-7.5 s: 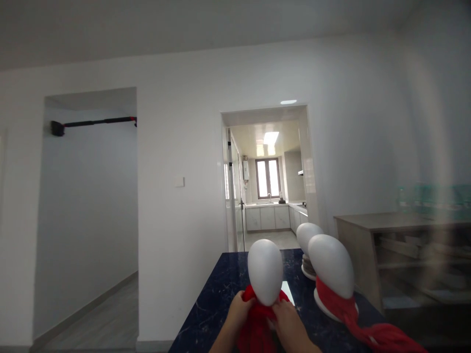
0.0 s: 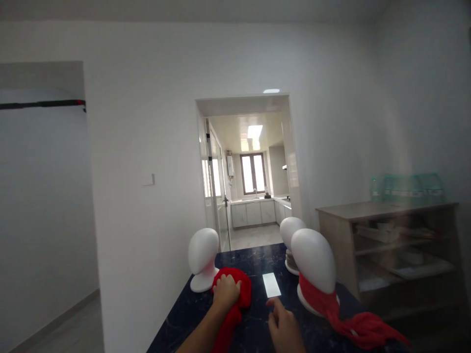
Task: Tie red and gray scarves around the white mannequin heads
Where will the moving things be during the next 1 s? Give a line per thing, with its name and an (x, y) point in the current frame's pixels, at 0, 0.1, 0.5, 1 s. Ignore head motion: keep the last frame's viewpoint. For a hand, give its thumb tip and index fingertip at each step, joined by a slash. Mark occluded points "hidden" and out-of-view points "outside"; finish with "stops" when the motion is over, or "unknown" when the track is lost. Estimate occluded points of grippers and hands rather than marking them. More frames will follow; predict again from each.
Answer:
left hand: (241, 284)/(236, 279) (242, 297)/(236, 287) (250, 330)/(250, 315) (249, 326)/(249, 327)
right hand: (272, 317)/(265, 308) (271, 316)/(264, 308) (301, 279)/(308, 271) (337, 296)/(323, 279)

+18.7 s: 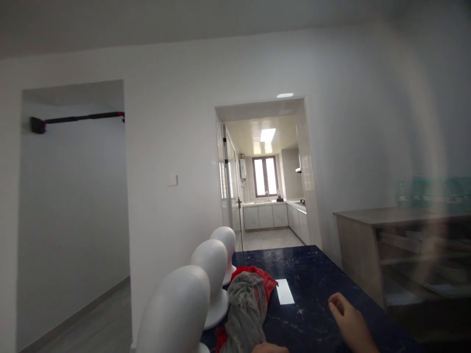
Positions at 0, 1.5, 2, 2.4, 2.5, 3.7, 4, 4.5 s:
white mannequin head: (175, 319) hidden hidden hidden (278, 283) (291, 297) stops
gray scarf: (245, 311) (245, 311) (245, 311) (245, 311) (245, 311) (247, 324) (247, 326) (248, 320)

